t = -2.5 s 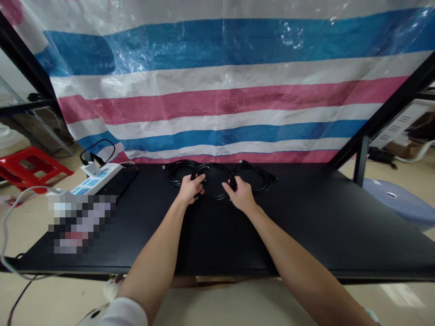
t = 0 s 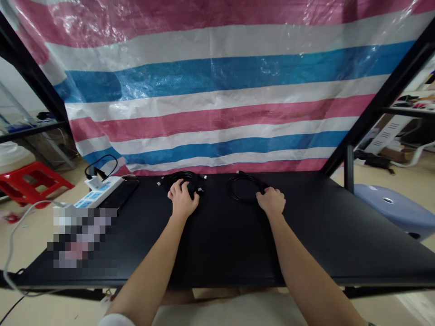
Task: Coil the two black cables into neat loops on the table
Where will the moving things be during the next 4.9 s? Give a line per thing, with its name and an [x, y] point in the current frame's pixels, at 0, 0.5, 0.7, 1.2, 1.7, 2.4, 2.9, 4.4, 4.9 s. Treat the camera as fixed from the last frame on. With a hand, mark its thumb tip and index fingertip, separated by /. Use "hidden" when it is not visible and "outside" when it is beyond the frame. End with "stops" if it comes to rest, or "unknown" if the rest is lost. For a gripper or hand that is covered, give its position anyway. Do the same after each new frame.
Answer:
black cable: [246, 187] [246, 187] [242, 187] [240, 186] [231, 197] [231, 200] [221, 183] [226, 178] [232, 176]
left hand: [193, 193]/[188, 183] [190, 189]/[187, 182] [204, 192]/[202, 181] [209, 191]/[210, 190] [188, 183]/[190, 197] [195, 185]/[198, 190] [153, 178]/[161, 187] [171, 176]/[174, 188] [178, 177]/[181, 190]
right hand: [258, 193]/[261, 190] [262, 183]/[261, 183] [258, 181]/[257, 181] [268, 177]/[257, 181] [258, 190]/[254, 186] [253, 193]/[248, 190] [276, 180]/[276, 183] [268, 174]/[272, 181] [240, 185]/[259, 182]

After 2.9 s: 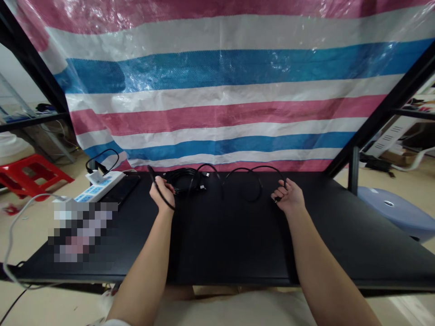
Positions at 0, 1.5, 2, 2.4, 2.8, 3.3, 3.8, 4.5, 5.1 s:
black cable: [224, 181] [231, 176] [236, 174] [239, 176] [241, 175] [239, 180] [235, 184] [219, 188] [194, 176]
left hand: [156, 174]/[164, 183] [174, 173]/[177, 185] [182, 174]/[185, 187] [190, 178]/[192, 185] [195, 180]/[196, 186] [203, 182]/[201, 188] [216, 186]/[213, 184] [209, 179]/[203, 192] [185, 176]/[175, 173]
right hand: [280, 180]/[281, 182] [274, 174]/[277, 181] [245, 184]/[264, 181] [267, 170]/[267, 183] [246, 186]/[258, 185] [247, 184]/[254, 191] [250, 178]/[257, 194] [227, 189]/[228, 202] [206, 178]/[205, 185]

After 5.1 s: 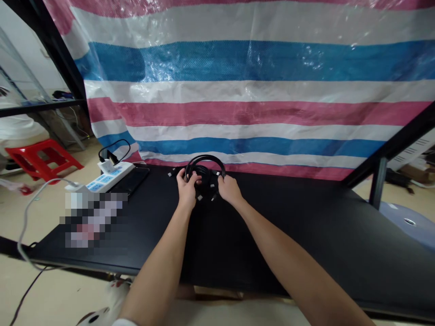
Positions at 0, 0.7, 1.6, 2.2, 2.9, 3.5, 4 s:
black cable: hidden hidden [244, 193] [264, 186] stops
black cable: [205, 173] [190, 174] [242, 192] [261, 186] [264, 187] [266, 184] [263, 181]
black cable: hidden hidden [244, 195] [264, 188] stops
black cable: hidden hidden [242, 195] [260, 189] hidden hidden hidden
left hand: [197, 172]/[187, 168] [189, 181]/[177, 172] [186, 183]/[184, 178] [189, 185]/[189, 181] [189, 182]/[189, 181] [200, 184]/[198, 193] [217, 187]/[212, 179]
right hand: [217, 176]/[215, 183] [197, 176]/[199, 173] [239, 211]/[248, 204] [266, 191]/[266, 193] [281, 189]/[285, 192] [285, 186]/[284, 188] [288, 181]/[284, 183]

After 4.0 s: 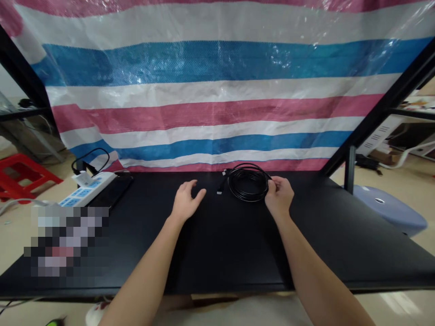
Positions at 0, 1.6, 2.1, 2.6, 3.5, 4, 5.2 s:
black cable: [247, 179] [215, 178] [213, 185] [213, 178] [232, 177] [236, 173] [222, 187]
left hand: [203, 190]/[198, 182] [147, 183]/[150, 185] [142, 186]/[142, 189] unknown
right hand: [269, 177]/[267, 179] [291, 173]/[288, 183] [318, 187]/[309, 186] [263, 180]/[276, 179] [258, 172]/[262, 181] [244, 178]/[258, 182] [242, 180]/[241, 196]

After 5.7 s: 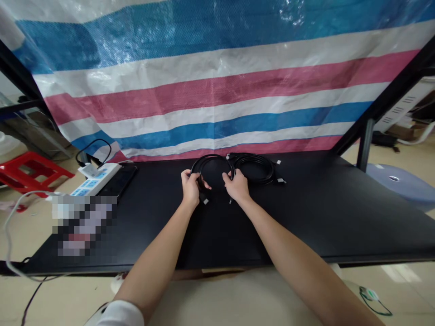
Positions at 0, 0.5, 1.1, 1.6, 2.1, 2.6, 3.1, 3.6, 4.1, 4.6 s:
black cable: [255, 168] [255, 168] [255, 168] [255, 168] [253, 167] [252, 157] [239, 162] [223, 159] [226, 158] [224, 163]
black cable: [213, 172] [211, 184] [201, 180] [191, 167] stops
left hand: [200, 172]/[192, 173] [193, 183]/[193, 179] [211, 194]/[207, 183] [195, 178]/[186, 168] [199, 183]/[186, 169] [205, 178]/[196, 163] [198, 168]/[196, 176] [158, 164]/[161, 171] [153, 169]/[155, 172] [167, 167]/[171, 169]
right hand: [223, 173]/[226, 176] [221, 179]/[221, 173] [212, 190]/[211, 175] [234, 169]/[230, 168] [265, 168]/[272, 165] [271, 155]/[268, 152] [277, 156]/[264, 158] [278, 164]/[280, 164] [306, 156]/[304, 156] [256, 161]/[265, 158]

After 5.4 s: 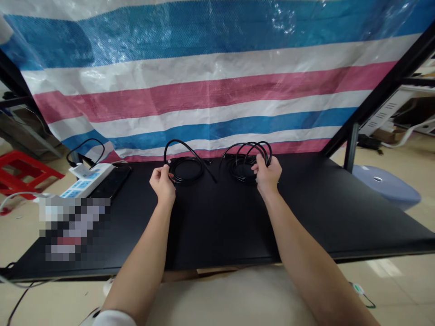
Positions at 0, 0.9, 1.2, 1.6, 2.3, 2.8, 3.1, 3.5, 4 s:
black cable: [232, 158] [228, 164] [219, 168] [204, 168] [184, 169] stops
left hand: [166, 163]/[167, 172] [196, 169]/[193, 180] [205, 172]/[197, 179] [188, 168]/[183, 166] [189, 179]/[187, 171] [195, 179]/[195, 175] [190, 176]/[188, 170] [194, 176]/[191, 169] [213, 177]/[212, 178]
right hand: [256, 152]/[259, 162] [237, 159]/[241, 171] [238, 159]/[233, 177] [211, 171]/[215, 177] [194, 161]/[199, 161] [249, 159]/[248, 163] [262, 169]/[266, 171] [266, 159]/[267, 161] [251, 162]/[250, 166]

